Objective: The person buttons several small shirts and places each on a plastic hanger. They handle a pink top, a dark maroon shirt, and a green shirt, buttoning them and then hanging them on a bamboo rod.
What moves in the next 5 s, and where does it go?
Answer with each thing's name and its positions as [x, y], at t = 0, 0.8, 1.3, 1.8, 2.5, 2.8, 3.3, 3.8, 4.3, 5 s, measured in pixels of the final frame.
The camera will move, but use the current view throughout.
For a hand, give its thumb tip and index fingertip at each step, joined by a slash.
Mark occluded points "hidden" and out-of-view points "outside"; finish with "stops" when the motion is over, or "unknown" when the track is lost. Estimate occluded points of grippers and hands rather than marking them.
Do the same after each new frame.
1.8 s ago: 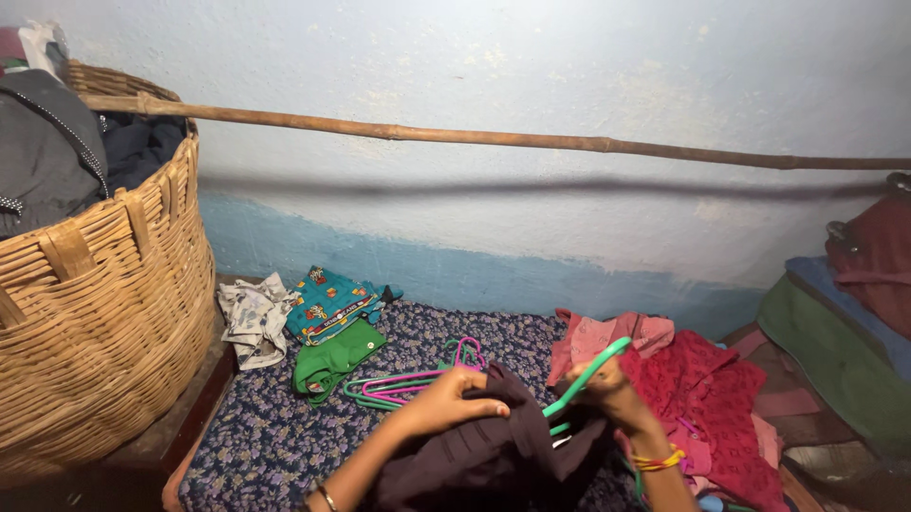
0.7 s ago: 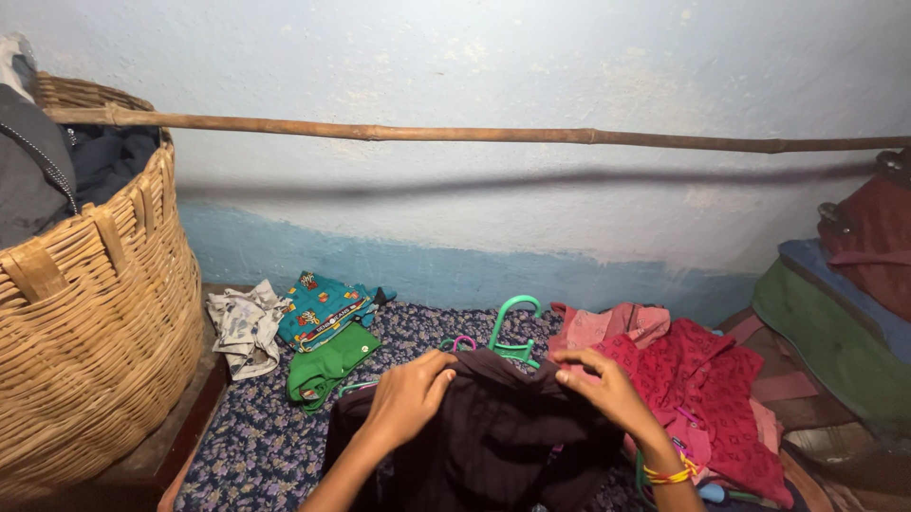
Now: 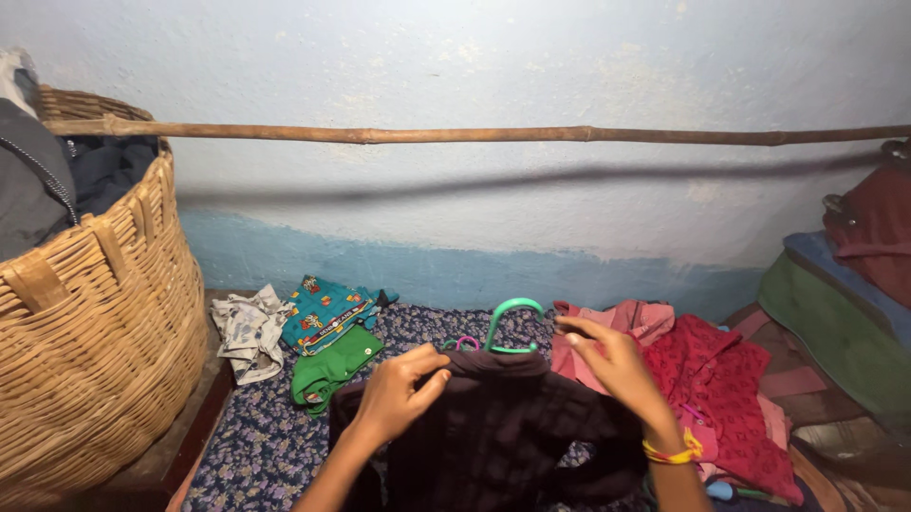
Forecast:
dark maroon shirt: [491, 434] [472, 423] [528, 389] [685, 307] [672, 368] stops
green plastic hanger: [507, 347] [487, 331] [590, 293] [763, 258] [659, 423] stops
green polo shirt: [333, 367] [333, 367] [333, 367] [333, 367] [333, 367] [333, 367] [333, 367] [333, 367] [338, 347] [416, 382]
left hand: [444, 373]/[443, 361] [426, 357]/[422, 346] [516, 310]/[509, 298] [667, 246]/[676, 224] [605, 442]/[610, 403] [489, 410]/[484, 377] [405, 441]/[408, 420] [325, 395]/[295, 381] [324, 354]/[318, 353] [448, 334]/[451, 325]
right hand: [567, 344]/[558, 327] [602, 379]/[579, 362] [637, 370]/[648, 376] [803, 318]/[816, 295] [709, 472]/[723, 439] [708, 453]/[732, 425] [469, 439]/[468, 411] [449, 434]/[451, 418] [448, 437]/[450, 418] [443, 352]/[435, 326]

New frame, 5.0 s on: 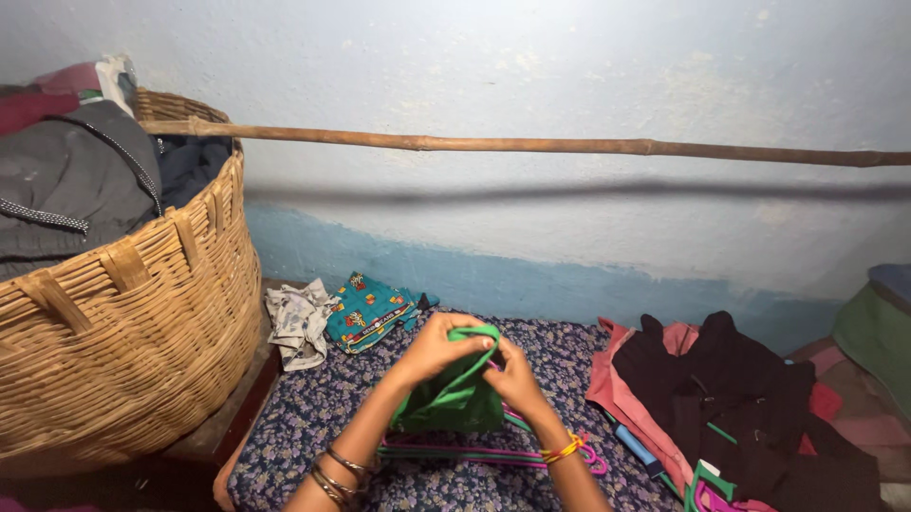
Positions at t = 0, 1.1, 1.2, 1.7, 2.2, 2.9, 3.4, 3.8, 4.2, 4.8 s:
green polo shirt: [453, 390] [510, 417] [507, 422] [480, 459] [480, 450] stops
left hand: [487, 345]/[491, 336] [456, 363]/[438, 350] [458, 380]/[453, 367] [442, 423]/[433, 375] [466, 435]/[470, 428] [470, 421]/[470, 421] [470, 423]/[472, 418] [468, 427]/[469, 424] [467, 428]/[467, 427] [472, 435]/[467, 432]
right hand: [481, 362]/[475, 335] [547, 337]/[554, 331] [550, 351]/[557, 348] [528, 402]/[525, 385] [484, 439]/[483, 440] [476, 434]/[477, 426] [470, 432]/[478, 419] [470, 431]/[477, 430] [471, 430]/[478, 434] [472, 434]/[478, 437]

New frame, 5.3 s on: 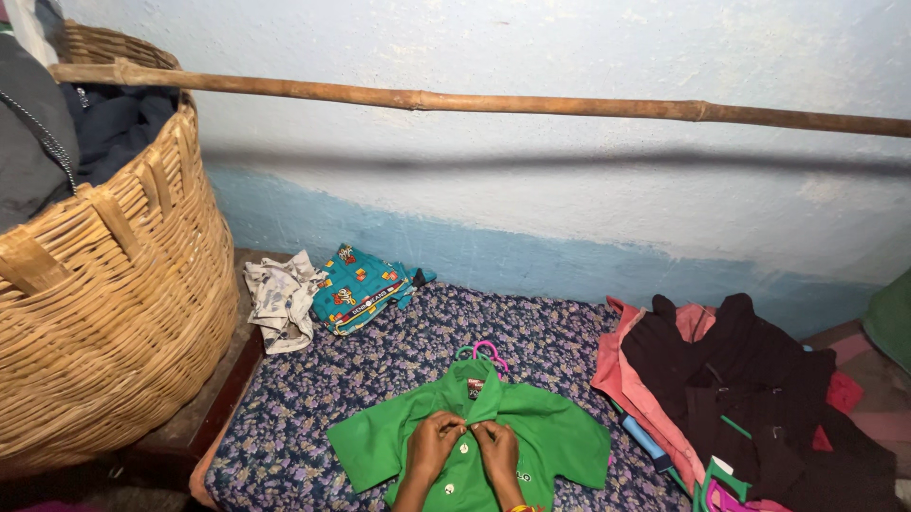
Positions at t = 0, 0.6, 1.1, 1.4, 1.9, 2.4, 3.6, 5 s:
green polo shirt: [467, 439] [467, 440] [467, 439] [467, 441] [470, 440] [472, 443] [469, 455] [475, 459]
left hand: [463, 428]/[461, 423] [467, 413]/[459, 409] [463, 406]/[464, 409] [469, 413]/[468, 414] [448, 395]/[447, 386] [458, 443]/[451, 432] [474, 436]/[470, 440] [480, 430]/[474, 429]
right hand: [472, 422]/[473, 426] [470, 418]/[482, 433] [473, 415]/[474, 421] [473, 414]/[470, 415] [495, 411]/[507, 393] [490, 419]/[492, 407] [472, 434]/[472, 434] [496, 414]/[502, 402]

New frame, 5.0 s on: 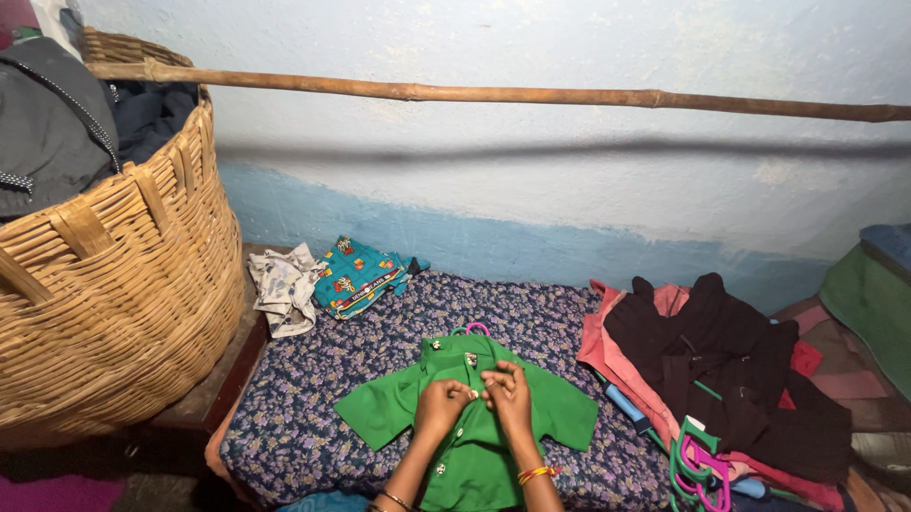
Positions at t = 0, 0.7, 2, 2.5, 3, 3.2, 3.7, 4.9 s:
left hand: [473, 393]/[469, 393] [475, 388]/[475, 390] [459, 407]/[445, 380] [470, 386]/[469, 388] [473, 383]/[475, 388] [473, 381]/[475, 385] [475, 386]/[474, 387] [466, 411]/[455, 410]
right hand: [488, 380]/[493, 369] [482, 388]/[484, 389] [506, 377]/[505, 380] [491, 383]/[493, 375] [482, 386]/[481, 389] [477, 389]/[478, 386] [480, 385]/[483, 384] [496, 377]/[492, 377]

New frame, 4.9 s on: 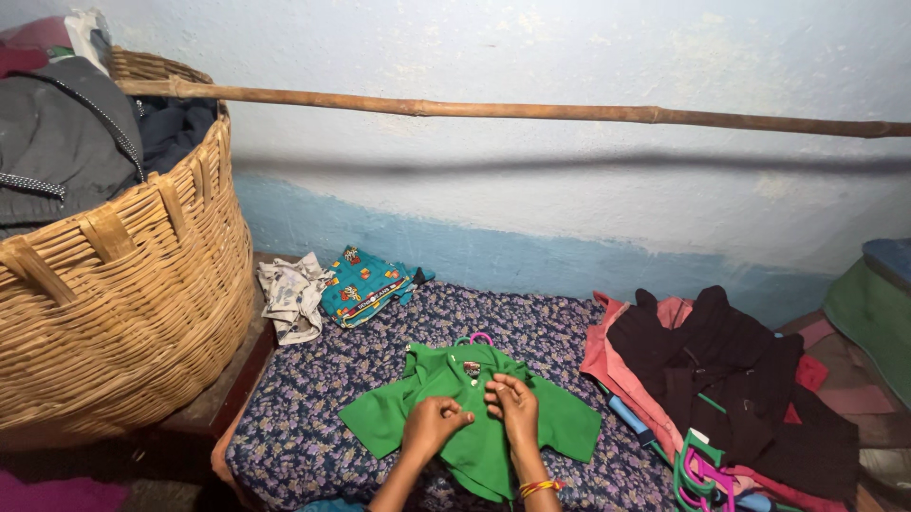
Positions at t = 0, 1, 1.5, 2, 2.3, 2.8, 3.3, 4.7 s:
green polo shirt: [475, 421] [472, 419] [472, 419] [471, 418] [471, 418] [471, 418] [457, 428] [542, 421]
left hand: [469, 417]/[459, 417] [468, 406]/[468, 401] [470, 410]/[466, 397] [441, 371]/[470, 369] [401, 360]/[468, 356] [404, 358]/[439, 354] [460, 385]/[455, 383] [512, 336]/[518, 331]
right hand: [499, 383]/[495, 384] [478, 409]/[483, 412] [472, 412]/[472, 412] [483, 395]/[479, 399] [490, 398]/[488, 392] [502, 392]/[515, 361] [429, 491]/[422, 483] [596, 344]/[601, 358]

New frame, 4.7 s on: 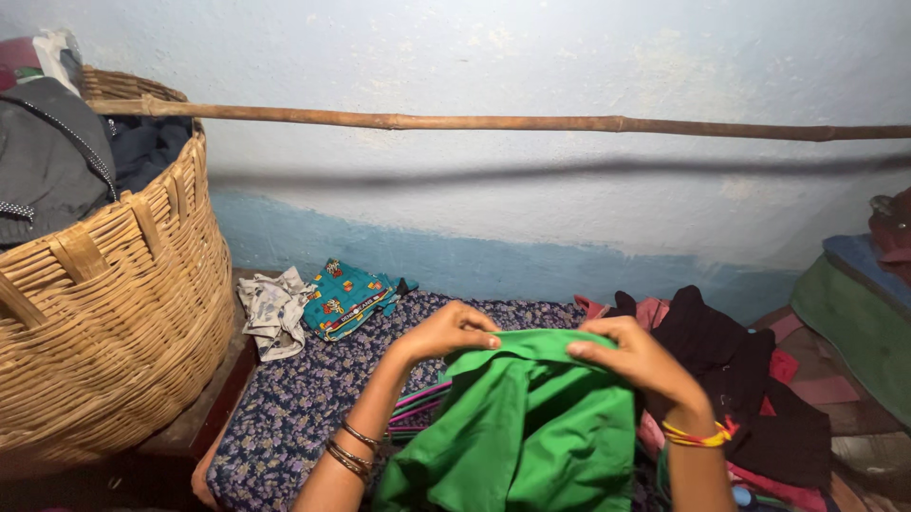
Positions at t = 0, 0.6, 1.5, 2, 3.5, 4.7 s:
green polo shirt: [524, 424] [628, 412] [592, 414] [511, 408] [574, 427] [592, 420]
pink plastic hanger: [416, 404] [464, 399] [507, 319] [600, 307] [540, 360] [497, 343]
left hand: [493, 342]/[500, 337] [381, 403]/[387, 402] [434, 345]/[438, 347] [484, 336]/[491, 349] [512, 420]/[519, 397] [520, 430]/[507, 393]
right hand: [573, 346]/[579, 360] [654, 324]/[647, 344] [595, 345]/[590, 357] [509, 332]/[502, 333] [640, 349]/[634, 343] [635, 347]/[629, 349]

